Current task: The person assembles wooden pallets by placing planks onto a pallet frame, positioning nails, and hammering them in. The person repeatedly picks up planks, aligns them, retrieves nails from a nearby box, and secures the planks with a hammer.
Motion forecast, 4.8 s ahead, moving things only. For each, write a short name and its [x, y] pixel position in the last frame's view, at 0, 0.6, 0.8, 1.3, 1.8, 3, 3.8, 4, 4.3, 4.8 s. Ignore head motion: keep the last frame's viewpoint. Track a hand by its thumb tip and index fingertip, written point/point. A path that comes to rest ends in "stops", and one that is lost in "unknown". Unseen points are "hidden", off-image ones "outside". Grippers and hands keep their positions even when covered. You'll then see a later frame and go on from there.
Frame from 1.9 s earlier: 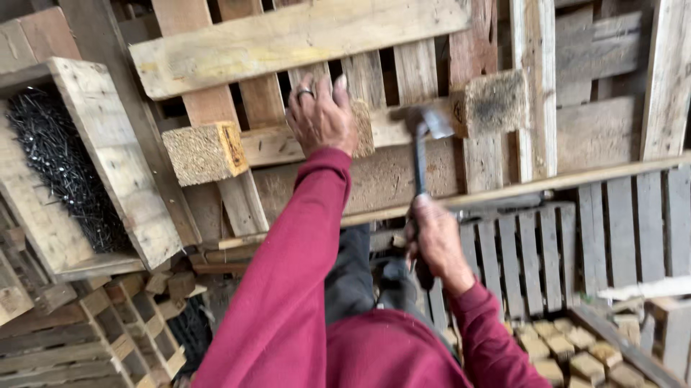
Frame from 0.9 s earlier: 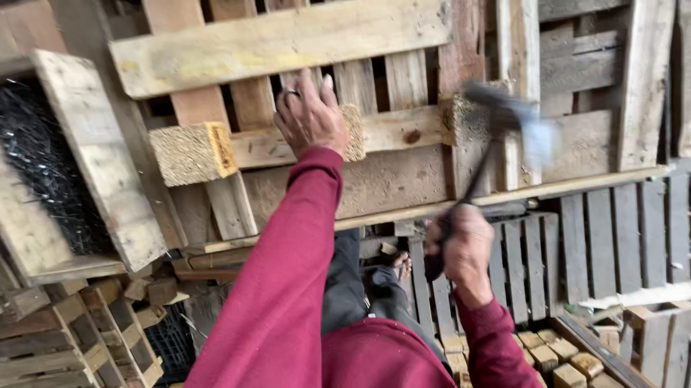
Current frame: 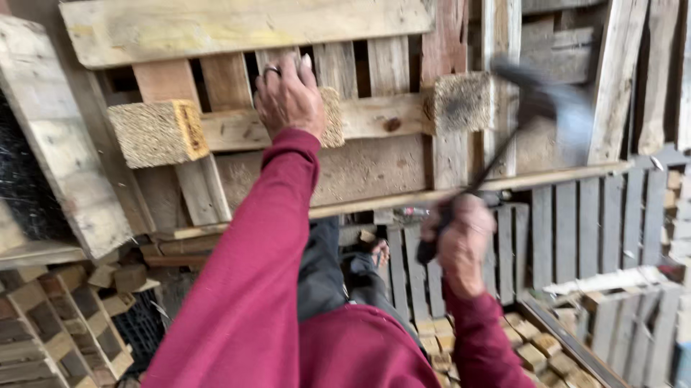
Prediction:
claw hammer with black handle: [494, 164] [484, 184] [414, 175] [419, 174] outside [519, 13] stops
pale yellow wooden plank: [250, 22] [250, 22] [250, 22] [250, 22] [257, 31] [305, 134] [297, 143] [296, 146] [285, 148] [329, 109]
left hand: [302, 65]/[293, 61] [308, 60]/[299, 57] [315, 62]/[307, 64] [323, 79]/[317, 83] [289, 72]/[274, 14] [417, 167]/[415, 91] [419, 162]/[430, 90] [418, 164]/[431, 91] [422, 161]/[433, 83] [430, 121]/[420, 58]
right hand: [459, 202]/[435, 208] [438, 195]/[422, 203] [409, 191]/[406, 212] [417, 195]/[415, 210] [515, 21]/[516, 18] [488, 129]/[480, 121] [467, 148]/[464, 141] [465, 150]/[461, 143] [468, 140]/[463, 136] [477, 99]/[490, 71]

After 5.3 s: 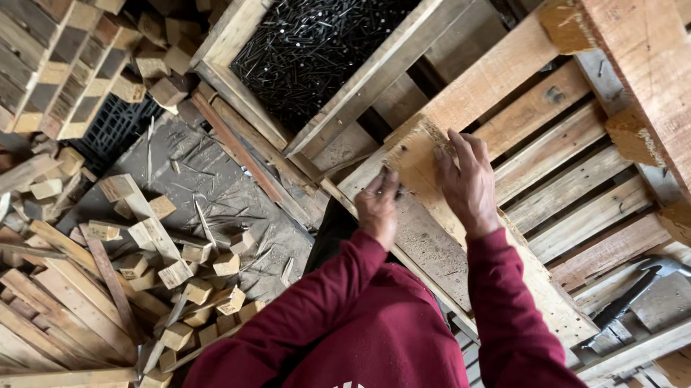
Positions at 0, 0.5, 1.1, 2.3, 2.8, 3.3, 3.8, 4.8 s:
pale yellow wooden plank: [491, 232] [459, 244] stops
handful of dark nails: hidden hidden hidden [288, 50] [282, 75] [285, 65] [275, 90] [287, 96]
left hand: [394, 173]/[398, 169] [396, 168]/[389, 153] [243, 94]/[240, 85] [266, 19]/[308, 38] [255, 54]/[271, 57] [267, 49]/[277, 42] [265, 69]/[275, 62] [274, 65]/[281, 69]
right hand: [443, 156]/[453, 137] [439, 130]/[447, 113] [273, 98]/[263, 68] [290, 22]/outside [296, 70]/[298, 66] [290, 74]/[286, 57] [285, 35]/[292, 36] [290, 7]/[286, 5]

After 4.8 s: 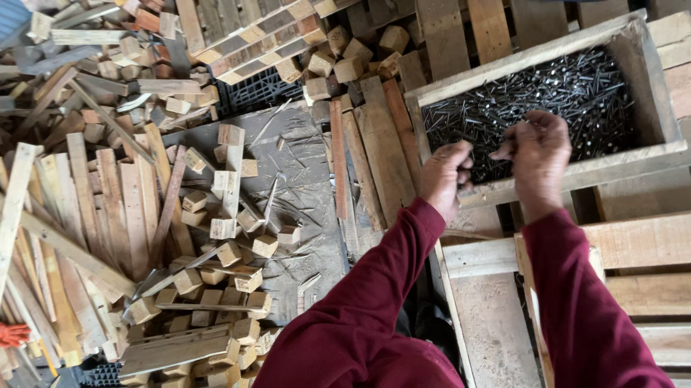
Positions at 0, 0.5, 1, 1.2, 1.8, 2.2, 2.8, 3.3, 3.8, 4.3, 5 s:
handful of dark nails: [462, 172] [598, 359] outside outside outside outside outside outside outside outside outside
left hand: [469, 145]/[470, 150] [619, 345]/[621, 341] outside outside outside outside outside outside outside outside outside
right hand: [523, 115]/[521, 112] [637, 355]/[632, 351] outside outside outside outside outside outside outside outside outside

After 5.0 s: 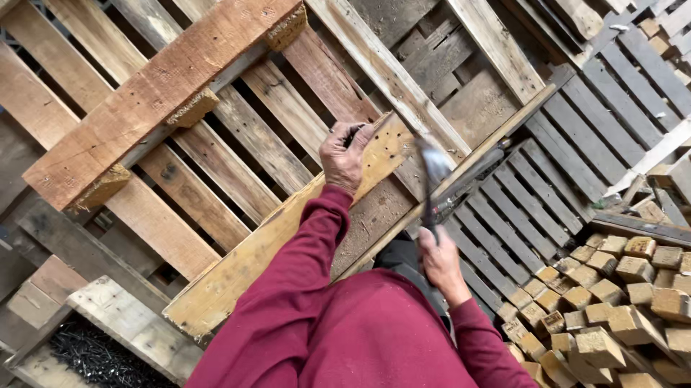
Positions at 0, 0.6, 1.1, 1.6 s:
claw hammer with black handle: [430, 210] [441, 188] [500, 138] [538, 134]
handful of dark nails: [351, 136] [373, 146] [335, 120] [337, 122]
left hand: [370, 126]/[367, 129] [383, 141]/[381, 132] [345, 117]/[343, 116] [339, 110]/[343, 110]
right hand: [427, 220]/[423, 226] [443, 223]/[438, 227] [510, 206]/[493, 206] [536, 211]/[513, 200]

